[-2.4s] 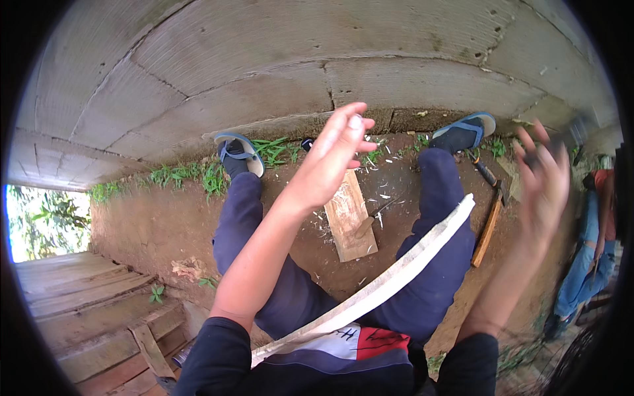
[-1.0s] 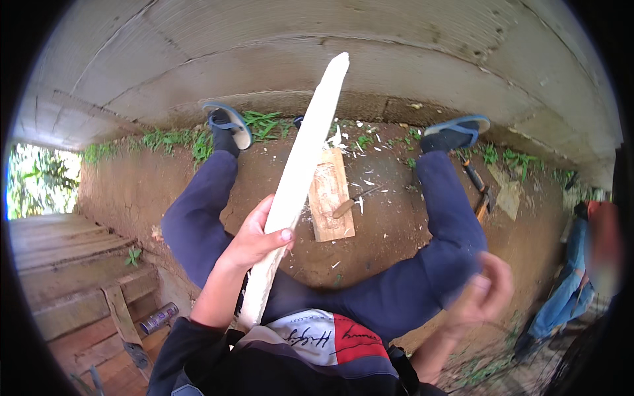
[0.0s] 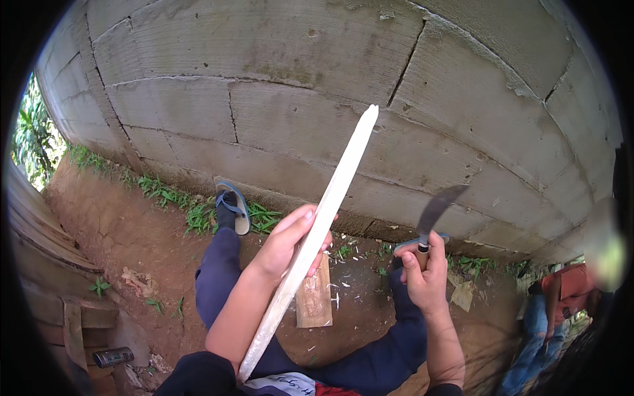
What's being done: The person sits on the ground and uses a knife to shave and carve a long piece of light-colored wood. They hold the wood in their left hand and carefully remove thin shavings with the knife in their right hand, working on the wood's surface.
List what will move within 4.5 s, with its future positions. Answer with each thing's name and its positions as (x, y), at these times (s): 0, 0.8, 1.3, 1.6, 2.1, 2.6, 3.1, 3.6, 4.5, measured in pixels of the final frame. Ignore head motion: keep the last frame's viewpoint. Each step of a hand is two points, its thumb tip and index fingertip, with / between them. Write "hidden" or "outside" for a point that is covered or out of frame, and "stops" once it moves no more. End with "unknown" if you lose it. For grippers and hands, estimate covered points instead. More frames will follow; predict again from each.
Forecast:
long pale wooden stick: (317, 233) (341, 215) (343, 215) (344, 219) (350, 226) (345, 223) (338, 230) (324, 232) (333, 246)
curved knife with wooden handle: (424, 236) (373, 220) (370, 212) (375, 225) (378, 222) (368, 235) (357, 244) (344, 244) (350, 243)
left hand: (306, 209)/(334, 217) (328, 249)/(337, 242) (335, 241)/(343, 229) (338, 259)/(345, 240) (351, 276)/(346, 248) (345, 240)/(342, 211) (346, 262)/(340, 225) (331, 260)/(326, 230) (337, 271)/(333, 241)
right hand: (407, 252)/(417, 232) (371, 227)/(382, 214) (375, 232)/(371, 204) (373, 240)/(365, 218) (376, 236)/(371, 215) (373, 248)/(373, 219) (355, 259)/(353, 232) (350, 260)/(341, 236) (357, 257)/(351, 233)

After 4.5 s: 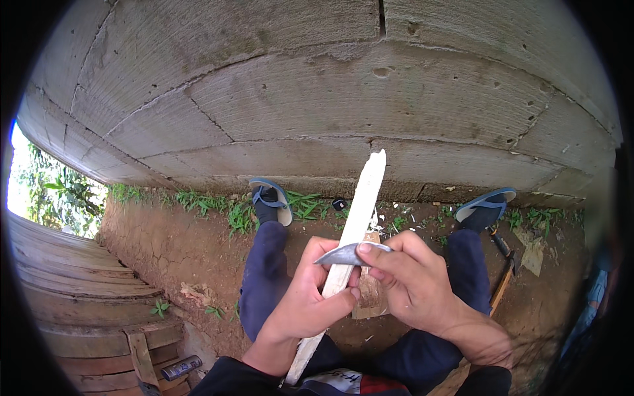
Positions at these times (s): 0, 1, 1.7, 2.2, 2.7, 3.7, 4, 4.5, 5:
long pale wooden stick: (344, 260) (344, 271) (342, 268) (361, 278) (342, 269) (348, 271) (349, 270) (345, 276) (335, 271)
curved knife with wooden handle: (368, 252) (389, 256) (419, 238) (431, 207) (364, 283) (369, 282) (370, 278) (360, 286) (356, 278)
left hand: (355, 292)/(347, 251) (358, 299)/(355, 257) (358, 300)/(349, 260) (364, 318)/(364, 280) (356, 306)/(353, 255) (360, 309)/(351, 274) (360, 306)/(353, 274) (357, 303)/(350, 272) (346, 308)/(339, 274)
right hand: (380, 270)/(361, 246) (395, 279)/(389, 258) (417, 261)/(419, 237) (429, 234)/(432, 212) (367, 303)/(362, 280) (375, 300)/(368, 281) (373, 299)/(367, 276) (369, 303)/(357, 284) (366, 290)/(358, 270)

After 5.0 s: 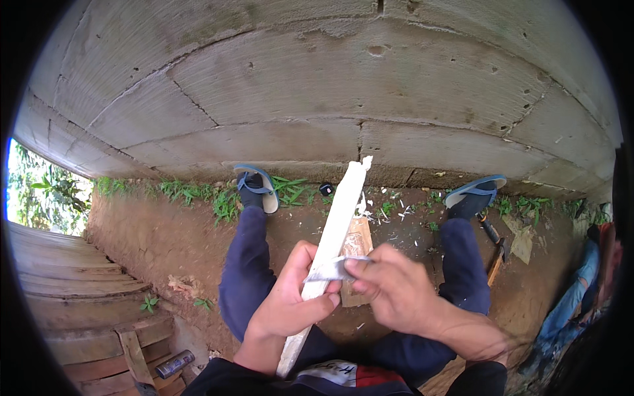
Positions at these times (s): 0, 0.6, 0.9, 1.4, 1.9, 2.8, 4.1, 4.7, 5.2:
long pale wooden stick: (326, 259) (328, 267) (327, 266) (328, 269) (331, 265) (331, 275) (330, 269) (330, 268) (331, 262)
curved knife with wooden handle: (350, 266) (377, 223) (345, 266) (351, 271) (348, 273) (351, 261) (376, 232) (351, 268) (364, 271)
right hand: (360, 279)/(352, 258) (378, 246)/(374, 221) (355, 284)/(345, 259) (360, 286)/(352, 271) (356, 291)/(349, 272) (360, 280)/(354, 262) (376, 259)/(367, 237) (362, 288)/(350, 268) (377, 291)/(357, 269)

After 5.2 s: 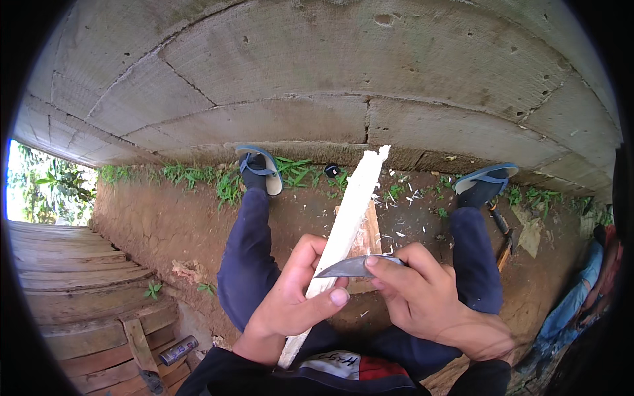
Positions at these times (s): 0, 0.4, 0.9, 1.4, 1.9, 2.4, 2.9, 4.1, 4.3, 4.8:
long pale wooden stick: (335, 253) (339, 252) (338, 251) (334, 251) (334, 256) (375, 282) (345, 262) (332, 288) (335, 301) (345, 292)
curved knife with wooden handle: (371, 263) (374, 265) (373, 264) (372, 262) (389, 249) (467, 161) (394, 208) (380, 288) (384, 299) (404, 263)
left hand: (344, 293)/(342, 254) (347, 281)/(344, 249) (346, 286)/(341, 248) (350, 283)/(328, 246) (355, 288)/(328, 260) (378, 309)/(354, 278) (364, 284)/(336, 260) (278, 325)/(350, 328) (275, 320)/(342, 356) (288, 308)/(356, 342)
right hand: (383, 285)/(363, 261) (384, 283)/(373, 263) (382, 286)/(355, 261) (379, 282)/(357, 261) (403, 264)/(385, 240) (453, 199)/(446, 170) (410, 237)/(395, 208) (392, 297)/(381, 287) (392, 307)/(377, 305) (406, 276)/(400, 264)

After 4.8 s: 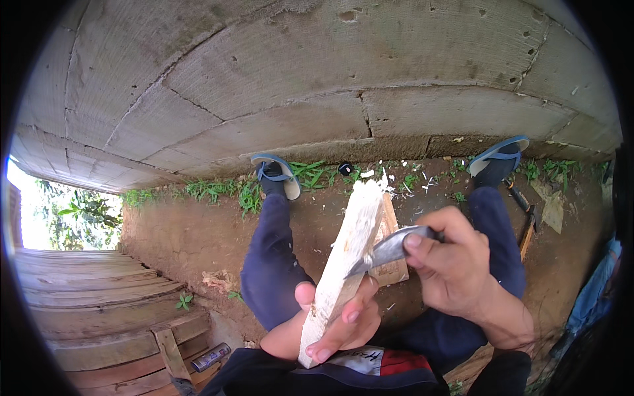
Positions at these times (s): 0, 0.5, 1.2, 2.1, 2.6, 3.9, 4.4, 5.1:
long pale wooden stick: (342, 272) (352, 274) (371, 289) (350, 274) (357, 275) (313, 272) (352, 270) (376, 288)
curved knife with wooden handle: (403, 243) (393, 262) (440, 193) (398, 255) (401, 259) (445, 208) (531, 216) (486, 226)
left hand: (292, 291)/(352, 320) (303, 296)/(361, 319) (330, 303)/(385, 323) (306, 280)/(371, 295) (316, 280)/(378, 291) (261, 286)/(336, 282) (370, 296)/(371, 253) (367, 333)/(400, 295)
right hand: (409, 256)/(396, 242) (393, 273)/(392, 265) (437, 226)/(446, 207) (406, 266)/(391, 253) (408, 269)/(395, 255) (449, 222)/(458, 190) (485, 217)/(516, 159) (472, 247)/(471, 235)

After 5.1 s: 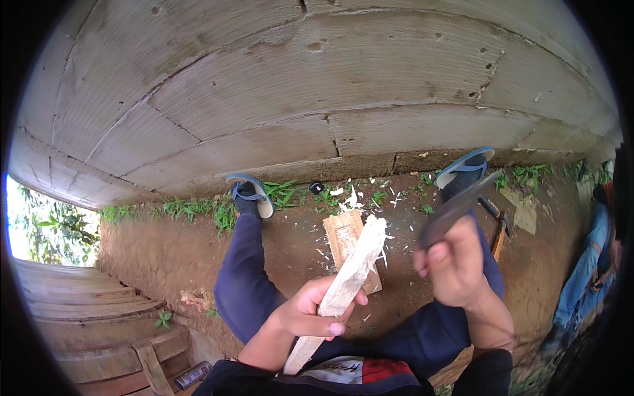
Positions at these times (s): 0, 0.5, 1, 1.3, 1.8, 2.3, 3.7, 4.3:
long pale wooden stick: (342, 292) (353, 292) (345, 288) (338, 287) (340, 289) (345, 288) (342, 280) (356, 264)
curved knife with wooden handle: (438, 228) (416, 227) (414, 236) (401, 251) (402, 255) (406, 244) (411, 224) (444, 184)
left hand: (337, 333)/(365, 298) (358, 323)/(367, 297) (357, 313)/(359, 286) (346, 319)/(354, 292) (347, 329)/(356, 303) (350, 326)/(358, 298) (353, 281)/(354, 245) (338, 282)/(358, 264)
right hand: (426, 247)/(425, 237) (424, 243)/(433, 244) (417, 251)/(426, 251) (403, 260)/(422, 258) (403, 267)/(430, 261) (397, 271)/(426, 266) (395, 230)/(391, 213) (454, 155)/(427, 164)

